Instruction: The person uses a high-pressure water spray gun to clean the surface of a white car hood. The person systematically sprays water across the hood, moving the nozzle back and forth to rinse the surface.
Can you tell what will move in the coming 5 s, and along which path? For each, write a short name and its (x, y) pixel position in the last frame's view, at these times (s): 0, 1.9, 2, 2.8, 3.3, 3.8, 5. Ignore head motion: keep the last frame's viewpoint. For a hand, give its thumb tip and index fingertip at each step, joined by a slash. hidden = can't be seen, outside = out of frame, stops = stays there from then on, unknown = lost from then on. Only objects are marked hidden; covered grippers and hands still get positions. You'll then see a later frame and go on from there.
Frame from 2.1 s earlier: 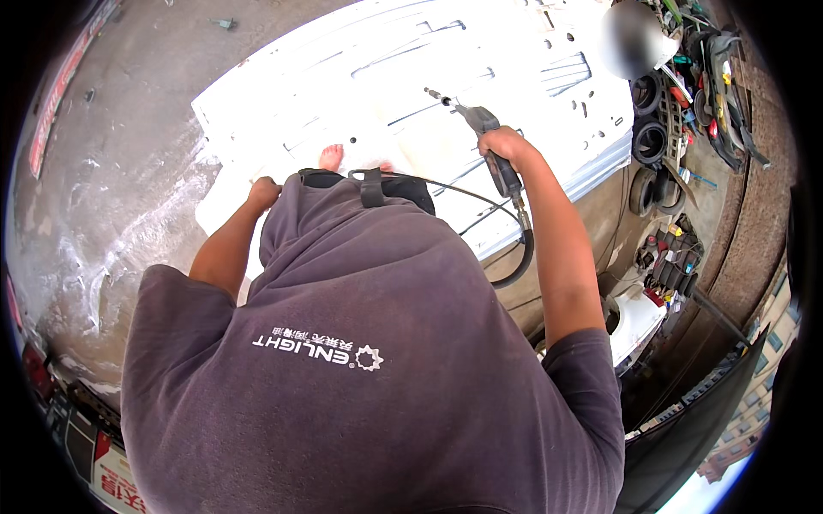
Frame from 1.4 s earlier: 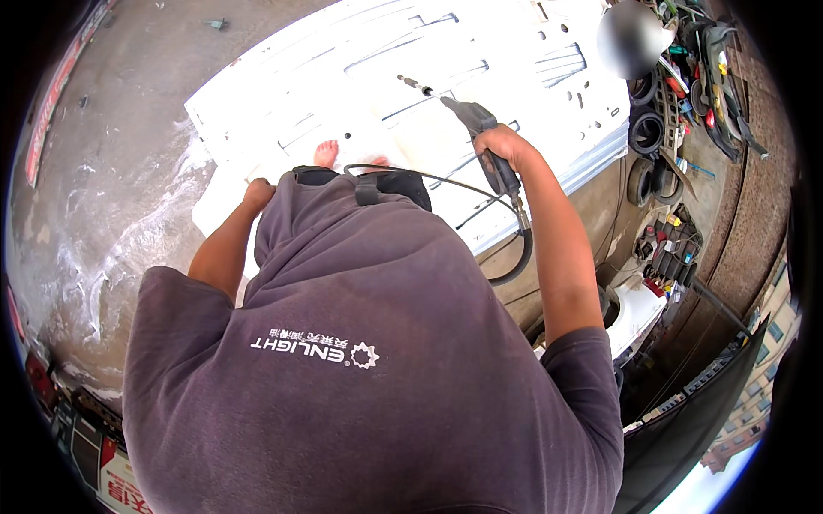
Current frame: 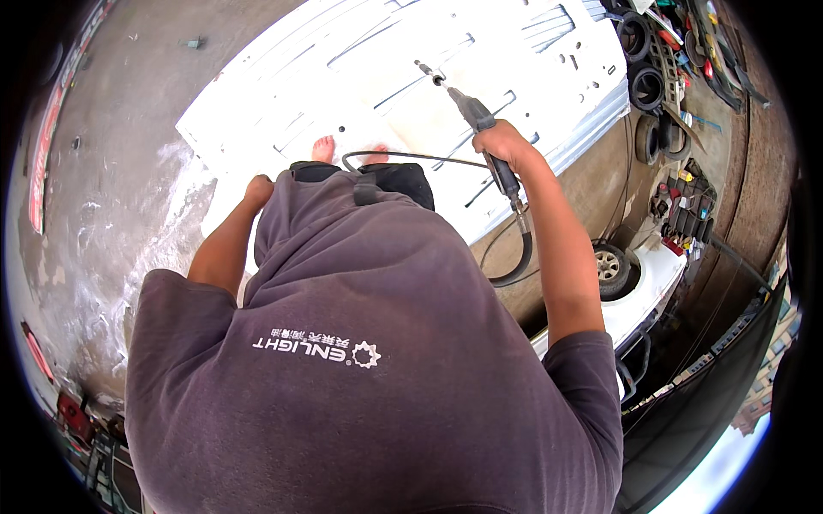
black pressure washer spray gun: (477, 114) (426, 99) (424, 98) (399, 99) (417, 75) (476, 31) (555, 45)
left hand: (278, 183)/(270, 187) (272, 188)/(263, 192) (270, 190)/(262, 195) (270, 193)/(262, 198) (267, 180)/(263, 185) (263, 180)/(257, 183) (373, 50)/(366, 44)
right hand: (480, 146)/(483, 146) (442, 136)/(443, 131) (440, 133)/(442, 129) (420, 131)/(422, 126) (435, 109)/(438, 104) (476, 62)/(481, 64) (548, 64)/(546, 69)

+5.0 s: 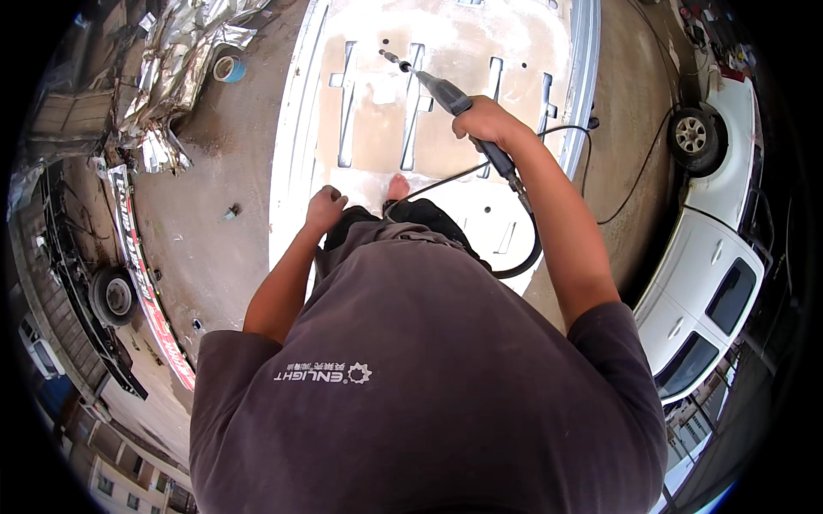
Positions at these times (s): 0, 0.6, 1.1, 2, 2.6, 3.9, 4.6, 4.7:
black pressure washer spray gun: (450, 96) (398, 156) (370, 180) (378, 188) (381, 187) (362, 214) (344, 201) (349, 200)
left hand: (342, 201)/(334, 197) (396, 157)/(399, 136) (372, 174)/(375, 165) (381, 181)/(385, 174) (380, 177)/(385, 170) (362, 201)/(366, 194) (351, 188)/(354, 182) (353, 187)/(355, 181)
right hand: (458, 131)/(463, 128) (397, 194)/(398, 183) (364, 216)/(368, 208) (366, 224)/(372, 217) (371, 222)/(375, 216) (356, 248)/(359, 233) (346, 235)/(350, 229) (348, 233)/(352, 229)

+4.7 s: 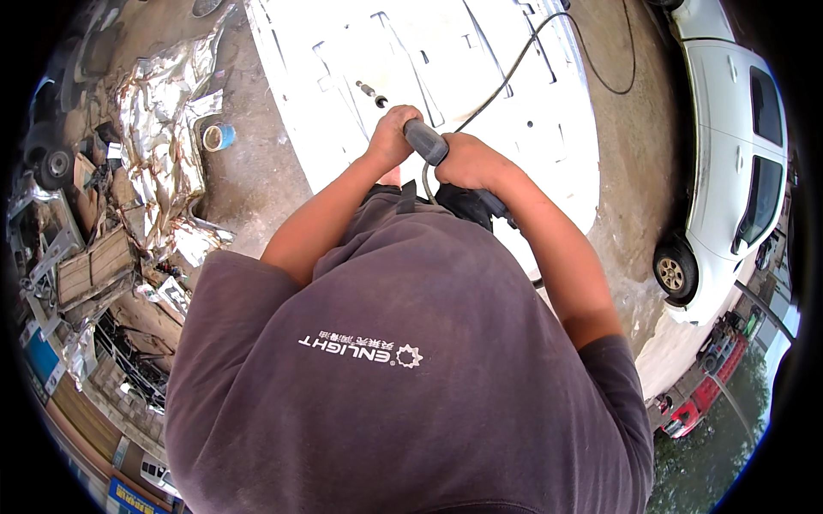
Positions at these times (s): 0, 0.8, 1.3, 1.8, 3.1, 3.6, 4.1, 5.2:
black pressure washer spray gun: (426, 141) (433, 127) (442, 109) (434, 109) (432, 107) (435, 112) (469, 132) (446, 109)
left hand: (419, 132)/(419, 123) (432, 115)/(432, 110) (435, 106)/(436, 98) (430, 104)/(431, 95) (424, 98)/(427, 92) (431, 108)/(432, 100) (458, 129)/(458, 122) (437, 103)/(437, 93)
right hand: (447, 169)/(447, 166) (456, 156)/(456, 155) (459, 144)/(462, 143) (453, 142)/(457, 140) (448, 141)/(451, 136) (451, 150)/(453, 144) (471, 170)/(472, 165) (457, 144)/(458, 141)

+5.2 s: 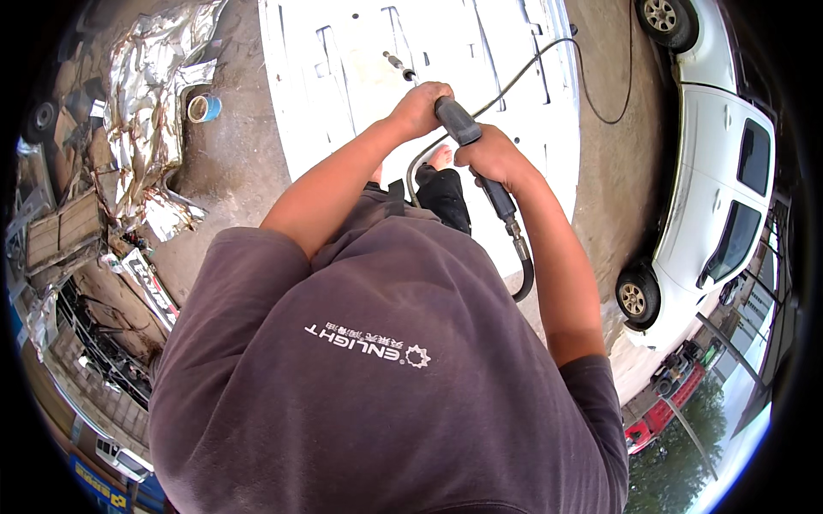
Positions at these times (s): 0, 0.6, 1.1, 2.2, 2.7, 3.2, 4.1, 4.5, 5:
black pressure washer spray gun: (457, 121) (440, 62) (421, 52) (408, 47) (407, 46) (408, 47) (414, 50) (416, 50) (435, 51)
left hand: (446, 112)/(448, 103) (392, 148)/(386, 135) (354, 170)/(348, 166) (349, 169)/(343, 166) (348, 169)/(342, 167) (347, 171)/(342, 168) (350, 172)/(345, 169) stops
right hand: (464, 159)/(464, 155) (442, 88)/(446, 91) (424, 78)/(430, 81) (411, 73)/(419, 75) (413, 72)/(419, 74) (412, 73)/(420, 75) (420, 75)/(424, 77) (421, 76)/(427, 79) (437, 79)/(441, 81)

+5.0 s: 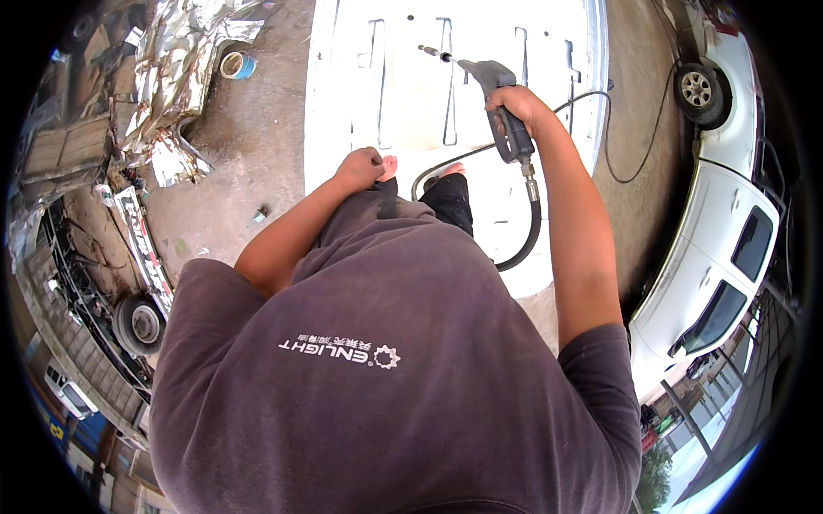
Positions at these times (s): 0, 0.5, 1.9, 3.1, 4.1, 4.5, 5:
black pressure washer spray gun: (494, 77) (511, 109) (534, 147) (521, 187) (514, 198) (547, 178) (582, 191)
left hand: (382, 168)/(377, 164) (410, 171)/(405, 167) (408, 176)/(404, 172) (419, 180)/(414, 176) (419, 184)/(413, 180) (411, 184)/(407, 180) (430, 190)/(425, 183)
right hand: (489, 104)/(491, 107) (503, 139)/(505, 142) (526, 180)/(526, 180) (516, 214)/(516, 217) (511, 225)/(513, 228) (540, 212)/(534, 208) (565, 216)/(562, 214)

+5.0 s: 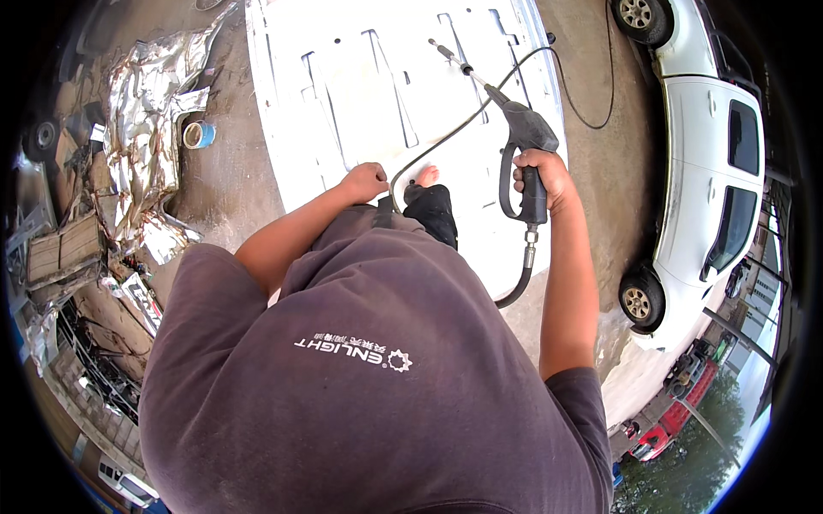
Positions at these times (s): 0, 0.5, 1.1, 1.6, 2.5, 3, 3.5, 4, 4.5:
black pressure washer spray gun: (527, 127) (518, 98) (465, 38) (409, 146) (401, 215) (403, 181) (398, 127) (387, 39) outside
left hand: (390, 186)/(384, 182) (519, 201)/(502, 168) (480, 110)/(470, 110) (413, 232)/(393, 231) (427, 302)/(410, 292) (441, 274)/(416, 273) (392, 133)/(374, 134) (346, 10)/(336, 17) outside
right hand: (520, 158)/(517, 158) (509, 126)/(510, 128) (439, 58)/(440, 64) (425, 128)/(421, 136) (406, 143)/(406, 146) (392, 101)/(398, 102) (412, 115)/(417, 114) (413, 40)/(416, 41) outside

